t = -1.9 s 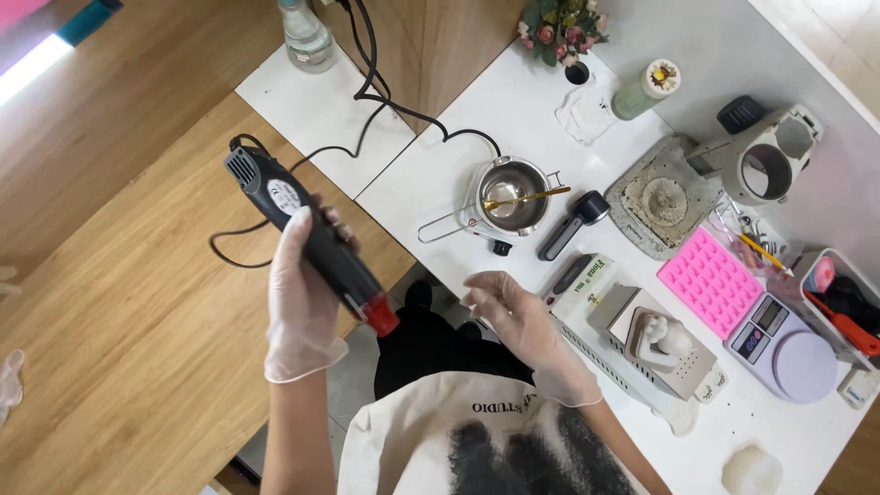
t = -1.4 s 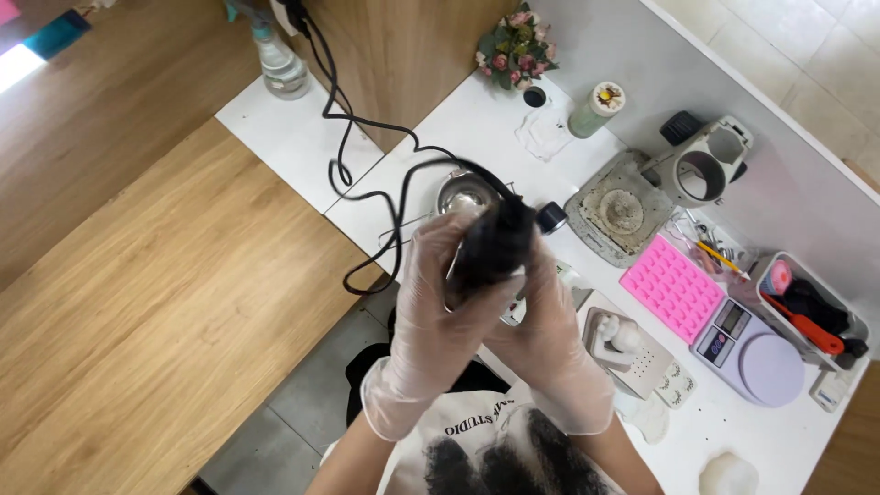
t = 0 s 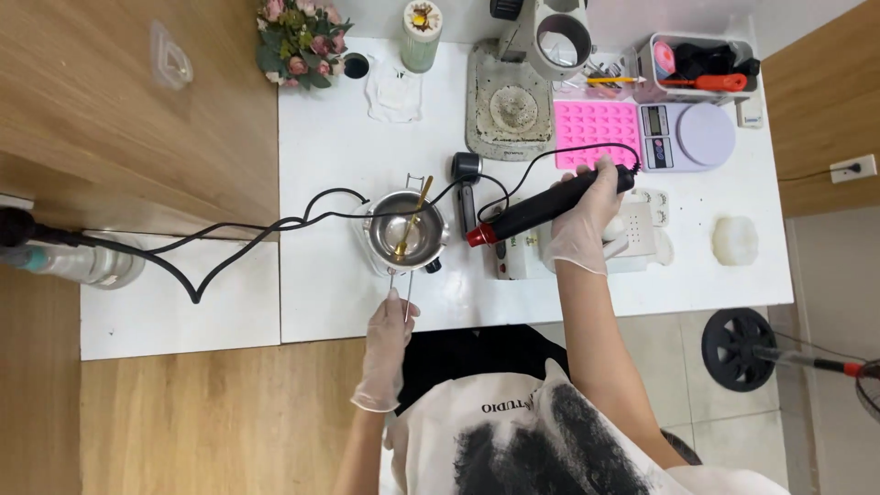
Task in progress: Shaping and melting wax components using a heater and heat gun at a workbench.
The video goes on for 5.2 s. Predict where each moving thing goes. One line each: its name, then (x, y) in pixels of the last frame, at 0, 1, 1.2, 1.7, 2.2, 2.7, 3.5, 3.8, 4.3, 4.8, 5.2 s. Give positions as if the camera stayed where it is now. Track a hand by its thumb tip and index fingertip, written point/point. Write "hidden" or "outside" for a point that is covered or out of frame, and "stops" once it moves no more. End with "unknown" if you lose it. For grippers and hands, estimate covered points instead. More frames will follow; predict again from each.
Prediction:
right hand: (605, 155)/(601, 163) (610, 176)/(591, 184) (605, 176)/(589, 183) (602, 177)/(586, 184) (603, 177)/(588, 185) (602, 178)/(584, 186) stops

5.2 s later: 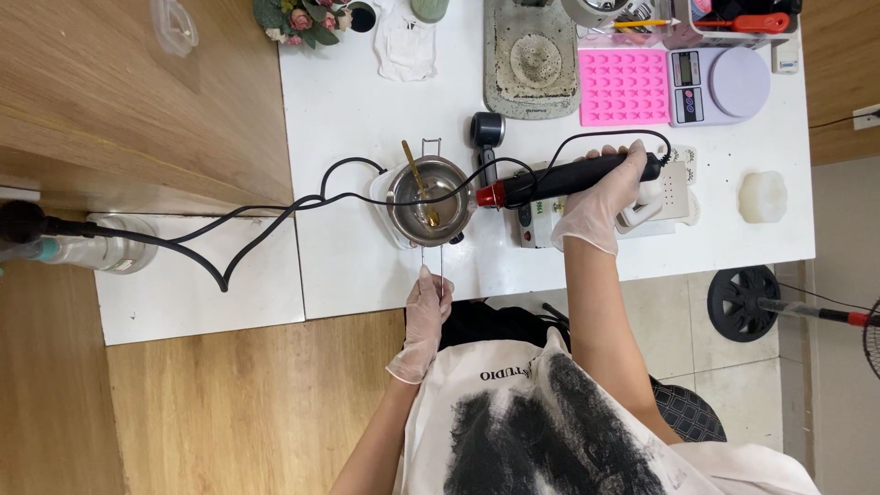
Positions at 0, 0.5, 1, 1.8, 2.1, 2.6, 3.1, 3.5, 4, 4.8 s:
right hand: (641, 143)/(620, 153) (641, 148)/(621, 156) (640, 151)/(624, 159) (647, 156)/(630, 164) (649, 156)/(631, 163) (650, 154)/(626, 161) (650, 154)/(627, 161) (650, 154)/(633, 161) (651, 152)/(631, 158) (657, 129)/(636, 142)

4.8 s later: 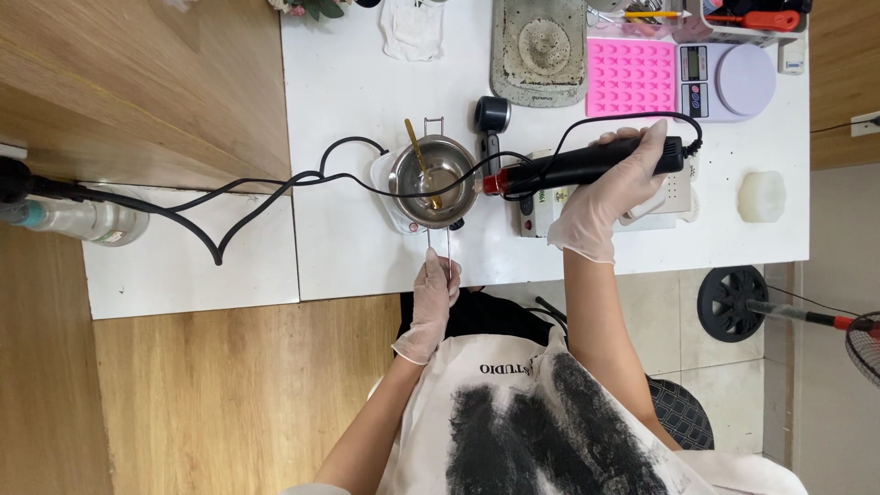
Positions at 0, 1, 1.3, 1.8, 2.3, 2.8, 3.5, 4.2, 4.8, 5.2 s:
black heat gun with red nozzle: (583, 166) (573, 159) (573, 159) (568, 159) (566, 156) (545, 143) (512, 126) (503, 127) (504, 127) (524, 129)
steel melting pot with wire handle: (435, 180) (434, 180) (435, 181) (433, 181) (439, 182) (443, 184) (450, 183) stops
left hand: (431, 250)/(455, 273) (431, 250)/(455, 273) (431, 251)/(456, 273) (431, 251)/(455, 273) (436, 252)/(455, 271) (440, 254)/(459, 267) (449, 253)/(469, 271) stops
right hand: (664, 124)/(642, 137) (643, 112)/(620, 125) (642, 111)/(619, 125) (634, 108)/(608, 128) (621, 103)/(596, 124) (574, 84)/(569, 96) (517, 56)/(523, 64) (506, 61)/(511, 68) (505, 63)/(509, 72) (532, 65)/(540, 70)

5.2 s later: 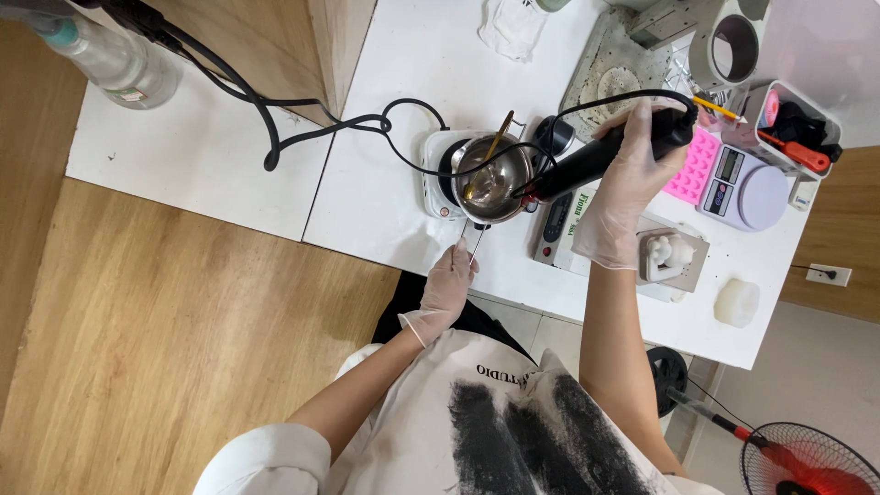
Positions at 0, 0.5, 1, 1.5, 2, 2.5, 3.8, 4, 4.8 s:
black heat gun with red nozzle: (605, 157) (642, 189) (630, 198) (642, 183) (589, 124) (557, 122) (549, 130) (548, 126) (586, 102)
left hand: (465, 242)/(474, 267) (461, 239)/(474, 265) (460, 238)/(473, 264) (463, 237)/(474, 265) (461, 240)/(472, 268) (462, 239)/(473, 268) (462, 238)/(470, 263) (461, 237)/(470, 262) (454, 232)/(462, 254)
right hand: (645, 103)/(646, 110) (728, 156)/(705, 165) (720, 183)/(698, 190) (729, 157)/(706, 163) (606, 61)/(610, 72) (545, 72)/(557, 78) (532, 76)/(544, 86) (537, 72)/(542, 83) (641, 47)/(624, 51)

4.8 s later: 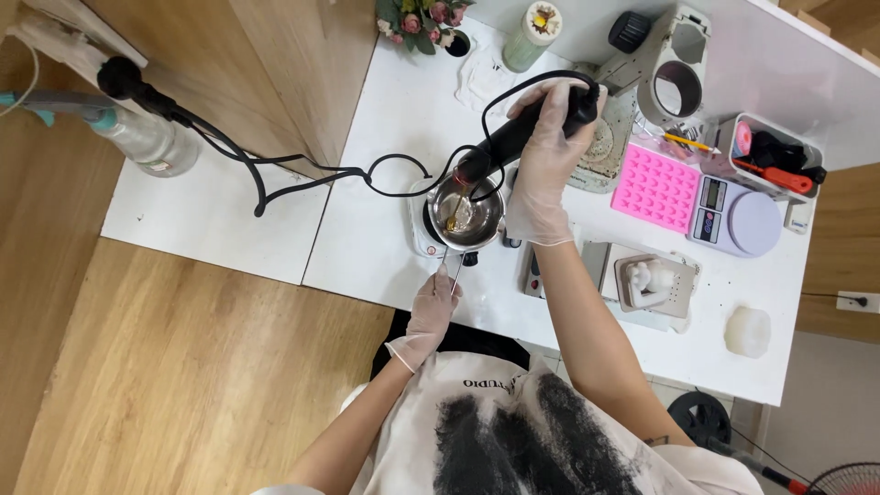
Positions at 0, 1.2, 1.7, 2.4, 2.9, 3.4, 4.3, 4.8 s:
black heat gun with red nozzle: (520, 133) (508, 160) (296, 317) (322, 286) (344, 287) stops
steel melting pot with wire handle: (465, 212) (457, 212) (494, 210) stops
taupe and white rectangular molds: (645, 282) (645, 282) (645, 282) (645, 282) (645, 282) (618, 266) (581, 281) (569, 293)
small white figurine mold: (653, 276) (653, 276) (653, 276) (653, 276) (653, 276) (633, 263) (685, 273) (685, 278)
left hand: (447, 270)/(457, 291) (434, 263)/(447, 283) (405, 279)/(419, 291) unknown
right hand: (562, 86)/(553, 92) (517, 133)/(544, 128) (243, 401)/(225, 376) (293, 356)/(256, 340) (455, 357)/(449, 335) (615, 295)/(623, 232) (653, 285)/(661, 251) (653, 279)/(659, 243)

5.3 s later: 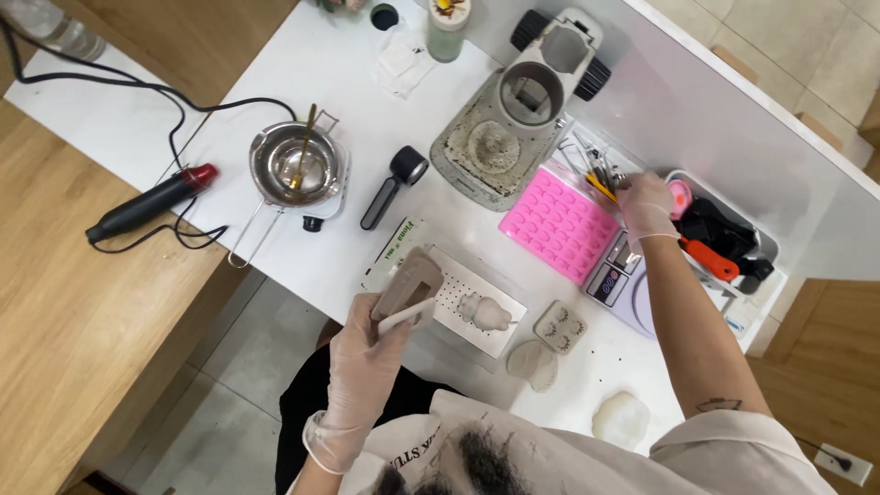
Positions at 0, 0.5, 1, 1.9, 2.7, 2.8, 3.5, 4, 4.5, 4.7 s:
taupe and white rectangular molds: (407, 296) (359, 281) (336, 272) (329, 226) (308, 215) (308, 213) (299, 193) (300, 197) (304, 203) (305, 204)
yellow-handled craft knife: (602, 188) (603, 196) (627, 205) (339, 191) (290, 188) (294, 188) (299, 175) (315, 174) (318, 184) (323, 183)
left hand: (407, 320)/(396, 305) (372, 302)/(357, 290) (355, 289)/(339, 274) (350, 254)/(331, 227) (336, 244)/(323, 213) (334, 243)/(322, 211) (324, 229)/(307, 204) (319, 234)/(312, 204) (324, 238)/(310, 207) (324, 240)/(309, 210)
right hand: (621, 187)/(622, 180) (609, 201)/(614, 203) (636, 210)/(638, 205) (383, 206)/(389, 203) (352, 231)/(344, 209) (353, 229)/(346, 209) (349, 220)/(348, 195) (352, 216)/(360, 203) (359, 233)/(354, 204) (360, 223)/(357, 203)

